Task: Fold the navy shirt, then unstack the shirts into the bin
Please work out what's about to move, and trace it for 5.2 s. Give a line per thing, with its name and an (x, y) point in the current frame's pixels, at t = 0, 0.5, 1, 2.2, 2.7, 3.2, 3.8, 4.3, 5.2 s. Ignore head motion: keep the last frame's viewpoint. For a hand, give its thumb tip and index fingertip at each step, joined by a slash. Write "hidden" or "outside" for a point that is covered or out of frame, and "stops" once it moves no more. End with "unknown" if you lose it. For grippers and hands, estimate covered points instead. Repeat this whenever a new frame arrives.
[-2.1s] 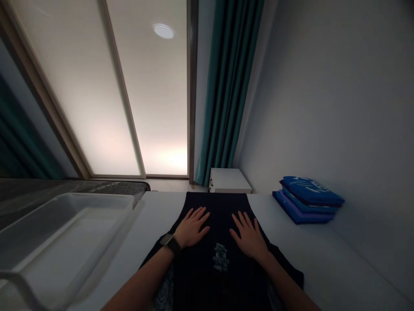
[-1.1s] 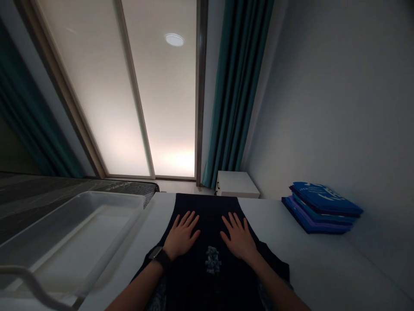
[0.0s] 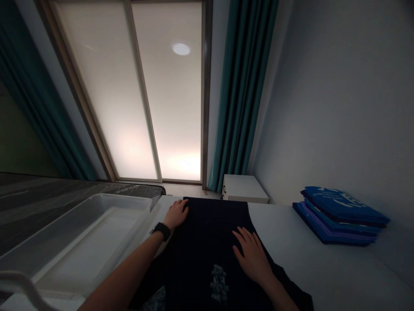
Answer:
navy shirt: (217, 261) (217, 261) (217, 261) (216, 256) (218, 254) (218, 254) (218, 252) (222, 242) (224, 257)
left hand: (187, 208)/(188, 201) (187, 207)/(188, 199) (187, 207)/(189, 200) (183, 204)/(182, 201) (182, 199)/(182, 199) (181, 203)/(183, 197) (184, 201)/(182, 202) (191, 182)/(193, 181) (187, 215)/(189, 214)
right hand: (234, 246)/(233, 233) (232, 246)/(231, 233) (235, 217)/(239, 207) (246, 234)/(242, 235) (247, 234)/(244, 232) (256, 229)/(256, 216) (250, 204)/(249, 203) (257, 185)/(256, 184) (259, 221)/(257, 214)

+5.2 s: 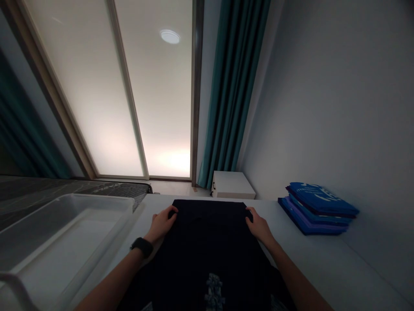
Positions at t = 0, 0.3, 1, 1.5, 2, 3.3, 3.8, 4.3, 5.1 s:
navy shirt: (212, 260) (210, 259) (204, 257) stops
left hand: (174, 214)/(177, 213) (175, 215)/(177, 215) (167, 207)/(170, 208) (162, 222)/(168, 216) (163, 217)/(164, 218) (159, 219)/(161, 219) (160, 219)/(163, 218) (161, 215)/(163, 215) (158, 214)/(159, 214)
right hand: (247, 217)/(246, 210) (245, 218)/(241, 214) (246, 209)/(245, 204) (244, 223)/(239, 213) (243, 218)/(241, 217) (250, 222)/(245, 221) (242, 218)/(235, 218) (171, 225)/(173, 213) (167, 222)/(167, 221)

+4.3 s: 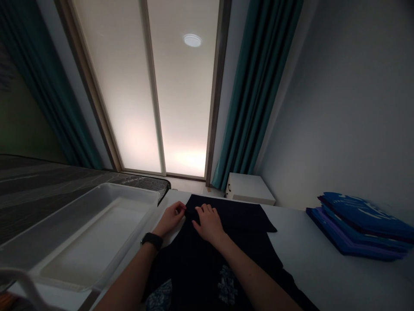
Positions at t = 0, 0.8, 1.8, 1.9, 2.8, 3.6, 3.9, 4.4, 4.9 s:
left hand: (184, 210)/(185, 211) (181, 209)/(182, 209) (190, 210)/(195, 206) (192, 214)/(198, 207) (188, 193)/(189, 198) (193, 199)/(194, 188) (197, 213)/(200, 199) stops
right hand: (194, 221)/(195, 210) (189, 218)/(189, 217) (209, 198)/(206, 198) (211, 196)/(207, 197) (192, 221)/(187, 218) (206, 212)/(209, 201) (204, 212)/(209, 201) (208, 212)/(213, 201) (243, 222)/(245, 211)

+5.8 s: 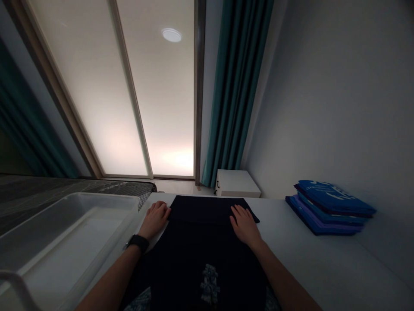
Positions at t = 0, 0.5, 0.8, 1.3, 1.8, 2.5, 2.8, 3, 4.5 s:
left hand: (169, 209)/(168, 213) (169, 209)/(168, 211) (170, 208)/(171, 200) (233, 224)/(236, 222) (249, 221)/(251, 220) (249, 223)/(251, 219) (248, 217)/(247, 213) (240, 202)/(239, 206) (245, 220)/(247, 220)
right hand: (232, 217)/(232, 208) (235, 221)/(235, 209) (252, 225)/(249, 215) (265, 221)/(259, 217) (261, 217)/(259, 220) (255, 218)/(255, 218) (258, 214)/(254, 211) (261, 213)/(257, 209) (243, 198)/(241, 199)

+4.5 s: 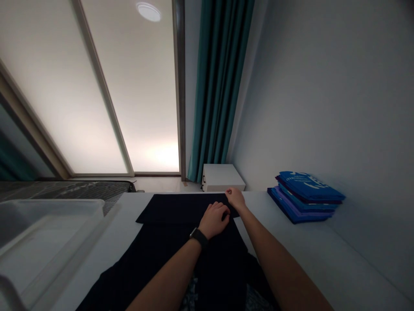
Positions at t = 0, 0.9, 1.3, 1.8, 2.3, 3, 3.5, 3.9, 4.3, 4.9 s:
left hand: (227, 217)/(229, 216) (227, 216)/(230, 216) (227, 217)/(230, 217) (212, 216)/(215, 213) (138, 214)/(140, 212) (138, 214)/(143, 213) (141, 211)/(144, 209) (143, 210)/(145, 209) (141, 210)/(144, 209) (148, 220)/(152, 220)
right hand: (227, 192)/(225, 194) (239, 212)/(241, 217) (239, 212)/(241, 218) (238, 213)/(241, 218) (238, 213)/(242, 219) (239, 213)/(242, 219) (239, 212)/(241, 219) (240, 209)/(242, 218) (240, 210)/(242, 219) (239, 214)/(237, 212)

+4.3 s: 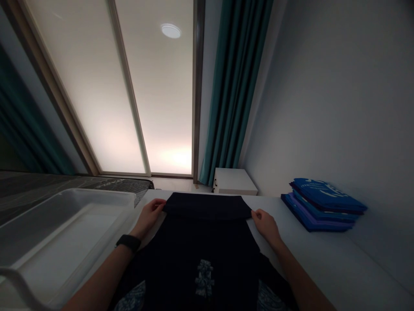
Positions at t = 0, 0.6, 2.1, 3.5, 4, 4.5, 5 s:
navy shirt: (204, 254) (204, 255) (205, 255) (206, 251) (208, 251) (207, 266) (207, 267)
left hand: (165, 204)/(166, 204) (170, 212)/(173, 214) (179, 215)/(184, 209) (176, 192)/(176, 191) (173, 191)/(172, 192) (164, 230)/(165, 230) (166, 233)/(167, 235)
right hand: (252, 212)/(254, 221) (251, 216)/(250, 214) (240, 217)/(233, 211) (240, 194)/(239, 192) (248, 195)/(248, 193) (256, 231)/(255, 230) (257, 237)/(251, 229)

